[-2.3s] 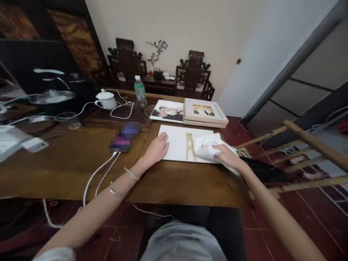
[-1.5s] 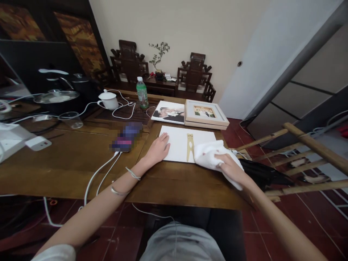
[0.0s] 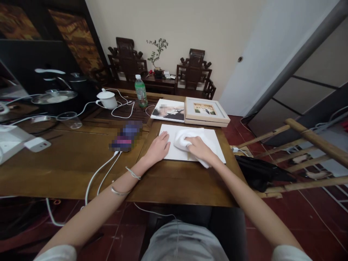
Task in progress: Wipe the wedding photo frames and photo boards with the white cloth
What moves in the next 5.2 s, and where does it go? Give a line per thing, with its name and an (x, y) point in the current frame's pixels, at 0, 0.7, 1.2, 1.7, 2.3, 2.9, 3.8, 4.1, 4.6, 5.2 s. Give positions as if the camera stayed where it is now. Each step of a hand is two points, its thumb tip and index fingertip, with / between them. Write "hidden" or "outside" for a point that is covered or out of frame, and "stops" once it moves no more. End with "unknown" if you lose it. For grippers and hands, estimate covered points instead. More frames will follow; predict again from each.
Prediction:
white cloth: (189, 140) (193, 154) (190, 130) (185, 153) (189, 129) (186, 137) (200, 128) (209, 139) (209, 136) (211, 148)
right hand: (190, 146)/(185, 149) (194, 169)/(185, 171) (184, 134)/(179, 135) (191, 171)/(181, 174) (179, 134)/(174, 134) (188, 143)/(182, 143) (197, 126)/(193, 126) (212, 148)/(205, 149) (213, 143)/(210, 145) (220, 161)/(214, 164)

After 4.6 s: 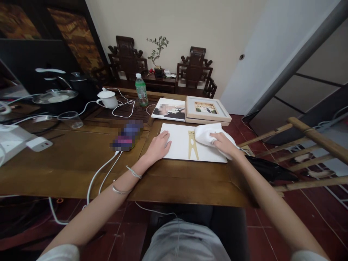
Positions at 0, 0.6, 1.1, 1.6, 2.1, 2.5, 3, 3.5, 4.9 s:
white cloth: (210, 135) (213, 148) (211, 135) (211, 141) (209, 137) (194, 131) (196, 149) hidden (183, 150)
left hand: (170, 141)/(171, 136) (171, 142)/(172, 136) (170, 141)/(171, 136) (171, 141)/(171, 136) (170, 142)/(171, 136) (170, 141)/(172, 136) (171, 142)/(172, 136) (171, 141)/(171, 134) (168, 133)/(170, 128)
right hand: (214, 142)/(211, 144) (222, 161)/(215, 163) (217, 142)/(214, 144) (216, 152)/(213, 153) (213, 143)/(210, 144) (193, 142)/(186, 142) (199, 162)/(191, 165) unknown

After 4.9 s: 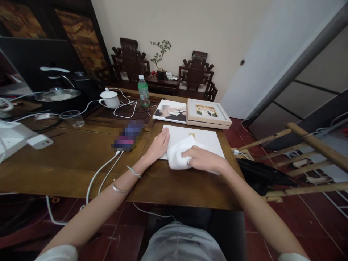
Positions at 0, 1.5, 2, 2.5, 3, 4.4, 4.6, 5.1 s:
white cloth: (184, 152) (214, 156) (208, 130) (216, 160) (208, 131) (197, 133) (194, 145) (193, 140)
left hand: (169, 135)/(171, 130) (171, 143)/(173, 137) stops
right hand: (191, 161)/(185, 166) (225, 168)/(223, 170) (211, 135)/(209, 135) (229, 171)/(220, 169) (213, 136)/(211, 135) (195, 141)/(189, 142) (198, 158)/(189, 160) (194, 147)/(189, 150)

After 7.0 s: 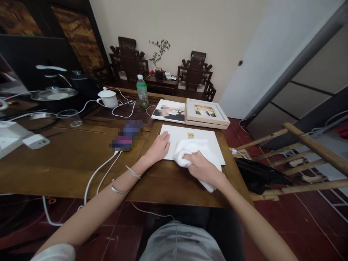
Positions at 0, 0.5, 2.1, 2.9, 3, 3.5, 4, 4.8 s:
white cloth: (193, 153) (191, 130) (177, 153) (182, 127) (207, 132) (220, 143) (215, 147) (230, 182)
dark bridal photo board with white back: (191, 144) (191, 145) (192, 145) (190, 145) (191, 145) (192, 144) (188, 132) (193, 164)
left hand: (169, 142)/(171, 136) (169, 141)/(171, 134) (159, 127)/(165, 125) (167, 141)/(167, 134) (167, 141)/(165, 132) (162, 128)/(162, 125) (162, 109)/(174, 89) (177, 187)/(175, 171)
right hand: (193, 165)/(186, 167) (183, 136)/(177, 135) (181, 161)/(176, 167) (178, 129)/(172, 129) (203, 134)/(197, 132) (220, 154)/(210, 145) (207, 160)/(206, 158) (219, 154)/(214, 154)

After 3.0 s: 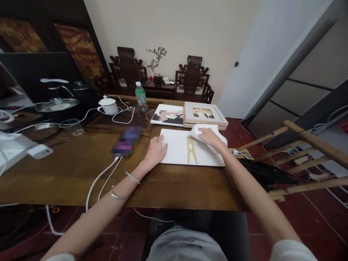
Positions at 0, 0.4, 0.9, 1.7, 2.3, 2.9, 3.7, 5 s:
white cloth: (206, 133) (219, 144) (212, 148) (229, 182) (218, 149) (217, 158) stops
dark bridal photo board with white back: (190, 147) (191, 146) (185, 135) (192, 166) (166, 159) (159, 150) (156, 152) (160, 125)
white couple portrait photo board: (169, 115) (169, 115) (169, 115) (169, 115) (169, 115) (169, 115) (168, 112) (163, 105)
left hand: (166, 144)/(164, 136) (160, 132)/(161, 129) (154, 115)/(167, 96) (176, 191)/(175, 174) (149, 184)/(150, 170) (145, 169)/(146, 165) (142, 168)/(135, 160) (156, 131)/(155, 127)
right hand: (201, 136)/(195, 134) (219, 155)/(209, 147) (206, 162)/(205, 159) (218, 156)/(212, 155) (223, 160)/(214, 161) (196, 128)/(192, 128) (167, 121)/(164, 119) (166, 109)/(161, 106)

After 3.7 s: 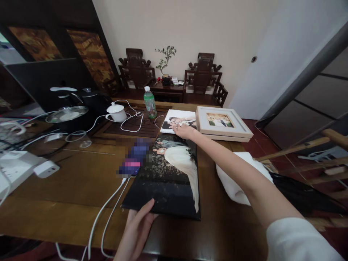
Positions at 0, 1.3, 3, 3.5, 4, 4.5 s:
dark bridal photo board with white back: (169, 172) (181, 139) (188, 136) (191, 135) (195, 134) (203, 164)
white couple portrait photo board: (180, 121) (177, 115) (184, 121) stops
left hand: (152, 198)/(145, 183) (167, 145)/(166, 141) (173, 128)/(170, 131) (173, 128)/(171, 133) (173, 128)/(171, 136) (202, 123)/(195, 125)
right hand: (179, 131)/(175, 128) (179, 120)/(173, 116) (218, 114)/(216, 111) (236, 128)/(236, 129) (236, 127)/(237, 128) (237, 127)/(239, 130)

